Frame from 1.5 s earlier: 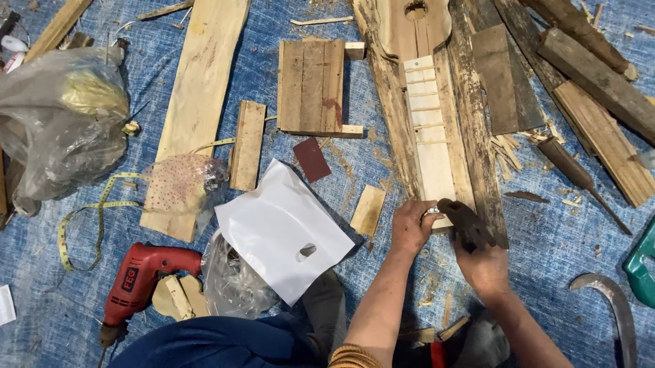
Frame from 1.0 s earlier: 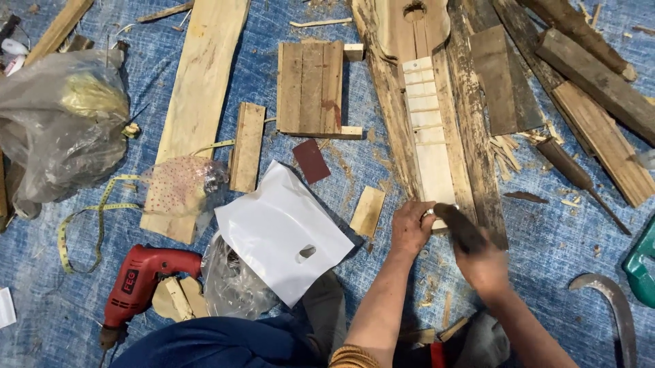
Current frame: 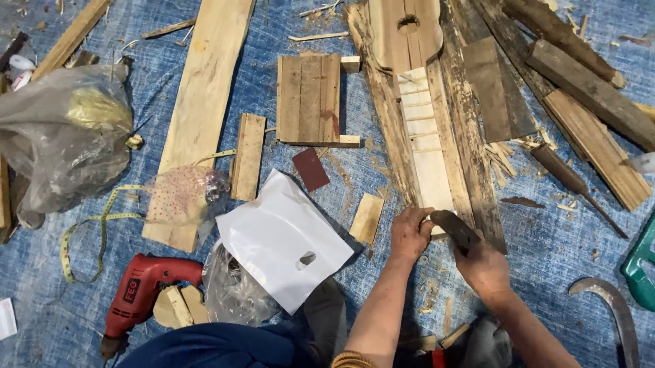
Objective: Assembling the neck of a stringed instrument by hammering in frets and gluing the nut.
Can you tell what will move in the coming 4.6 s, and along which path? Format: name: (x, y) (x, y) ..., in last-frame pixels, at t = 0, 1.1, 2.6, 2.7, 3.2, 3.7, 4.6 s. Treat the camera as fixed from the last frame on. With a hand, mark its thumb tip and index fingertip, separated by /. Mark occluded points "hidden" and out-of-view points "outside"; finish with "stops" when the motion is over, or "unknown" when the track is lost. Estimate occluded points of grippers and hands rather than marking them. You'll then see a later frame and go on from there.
claw hammer: (468, 240) (547, 257) outside stops
white plastic bag: (283, 240) (283, 240) (283, 240) (283, 240) (297, 242) (282, 222) (281, 203)
left hand: (430, 224)/(431, 210) (431, 226)/(424, 209) (369, 251)/(364, 250) (350, 250)/(346, 246) (318, 290)/(311, 244) (265, 241)/(267, 223) (255, 199)/(256, 191)
right hand: (456, 243)/(471, 243) (531, 254)/(552, 257) (383, 264)/(381, 266) (365, 269)/(365, 273) (349, 258)/(350, 250) (446, 237)/(446, 231) (308, 231)/(316, 216)

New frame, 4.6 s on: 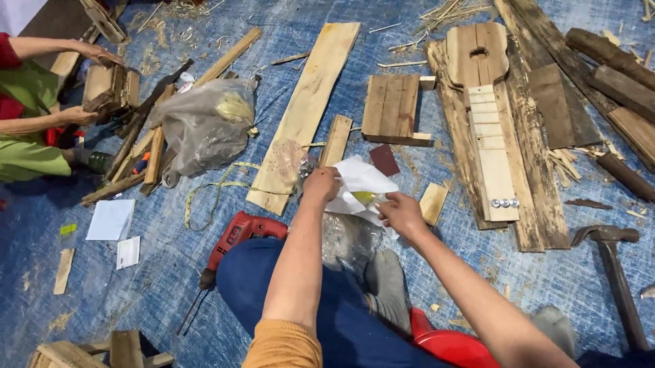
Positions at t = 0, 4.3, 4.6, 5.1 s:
white plastic bag: (358, 190) hidden hidden (350, 98)
small white glue bottle: hidden hidden (583, 55) (500, 127)
thin wooden fret stick: hidden (472, 115) (487, 106) (464, 106)
left hand: (338, 183)/(339, 178) (468, 119)/(473, 116) (485, 106)/(490, 105) (479, 111)/(480, 108)
right hand: (382, 208)/(388, 201) outside (581, 43)/(600, 25) (505, 112)/(502, 102)

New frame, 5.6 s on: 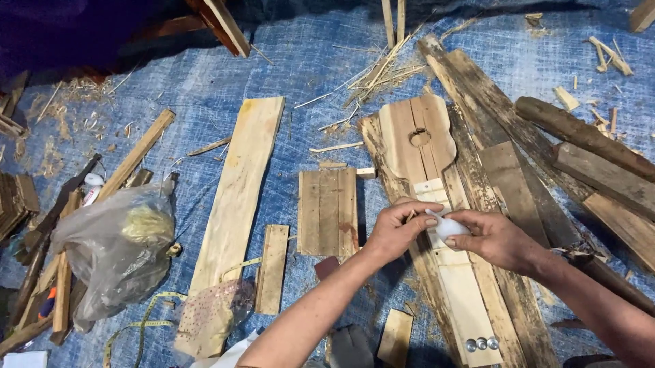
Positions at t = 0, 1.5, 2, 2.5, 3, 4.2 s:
small white glue bottle: (450, 228) (443, 189) (443, 189) (446, 188) (455, 186) (460, 185)
left hand: (433, 223)/(439, 209) (436, 280)/(431, 281) (433, 279)/(429, 277) stops
right hand: (453, 245)/(442, 224) (453, 196)/(449, 182) (456, 194)/(451, 180) (455, 195)/(452, 183) (468, 189)/(463, 181) (471, 184)/(468, 179)

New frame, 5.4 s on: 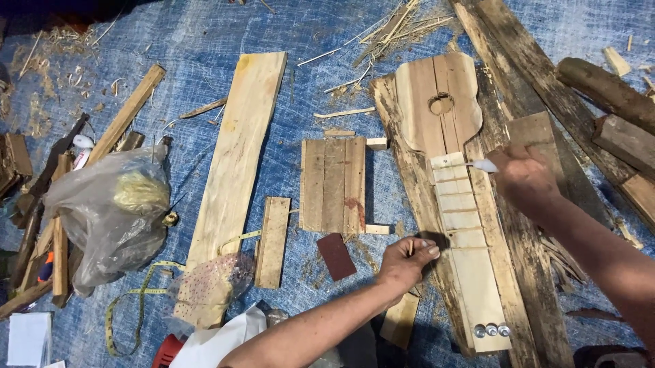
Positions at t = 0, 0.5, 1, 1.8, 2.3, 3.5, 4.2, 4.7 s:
small white glue bottle: (485, 166) (458, 219) (449, 221) (412, 268) stops
thin wooden fret stick: (411, 248) (405, 205) (403, 205) (403, 207) (423, 203) (454, 169) (452, 172) (449, 174)
left hand: (434, 252)/(433, 256) (407, 203)/(412, 204) (405, 196)/(417, 206) (398, 203)/(392, 198) (410, 208)/(409, 201) (436, 173)/(439, 172) (419, 178)/(420, 176) (425, 181)/(425, 180)
right hand: (500, 163)/(495, 154) (462, 235)/(462, 208) (447, 233)/(445, 207) (416, 271)/(410, 257) (447, 231)/(440, 217) (473, 169)/(472, 163) (479, 173)/(477, 170) (474, 173)/(473, 169)

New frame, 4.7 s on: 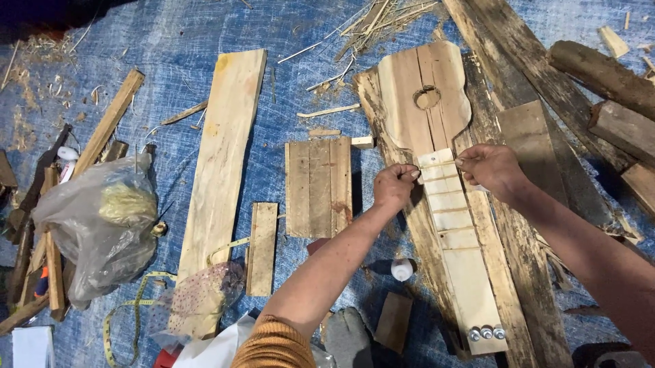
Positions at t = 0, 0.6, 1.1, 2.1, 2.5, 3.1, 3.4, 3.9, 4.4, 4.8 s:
left hand: (414, 173)/(415, 172) (427, 169)/(422, 175) (422, 169)/(419, 174) (424, 170)/(435, 172) (424, 170)/(435, 164) (427, 178)/(435, 170) stops
right hand: (464, 163)/(463, 158) (460, 162)/(460, 159) (463, 161)/(460, 158) (456, 157)/(459, 155) (455, 158)/(456, 157) (456, 159)/(455, 156) (453, 161)/(451, 158) (455, 161)/(451, 157) (465, 174)/(452, 162) (458, 175)/(447, 169)

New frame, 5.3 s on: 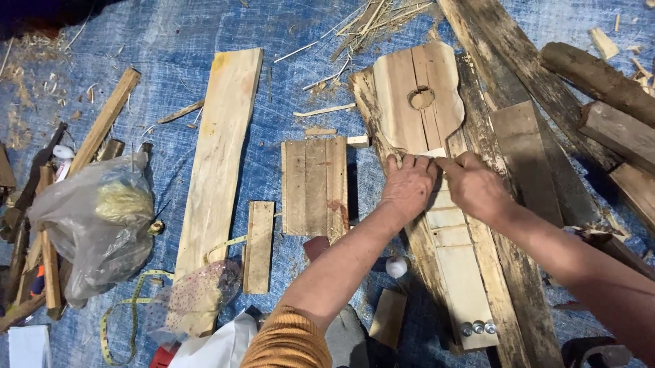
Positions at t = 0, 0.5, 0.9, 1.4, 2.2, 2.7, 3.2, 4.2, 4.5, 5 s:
left hand: (425, 179)/(430, 169) (424, 178)/(431, 165) (423, 179)/(433, 165) (417, 182)/(430, 166) (413, 182)/(426, 166) (411, 184)/(424, 167) (416, 187)/(428, 166) (408, 187)/(422, 165) stops
right hand: (444, 176)/(438, 161) (452, 179)/(439, 163) (451, 180)/(438, 166) (453, 181)/(439, 165) stops

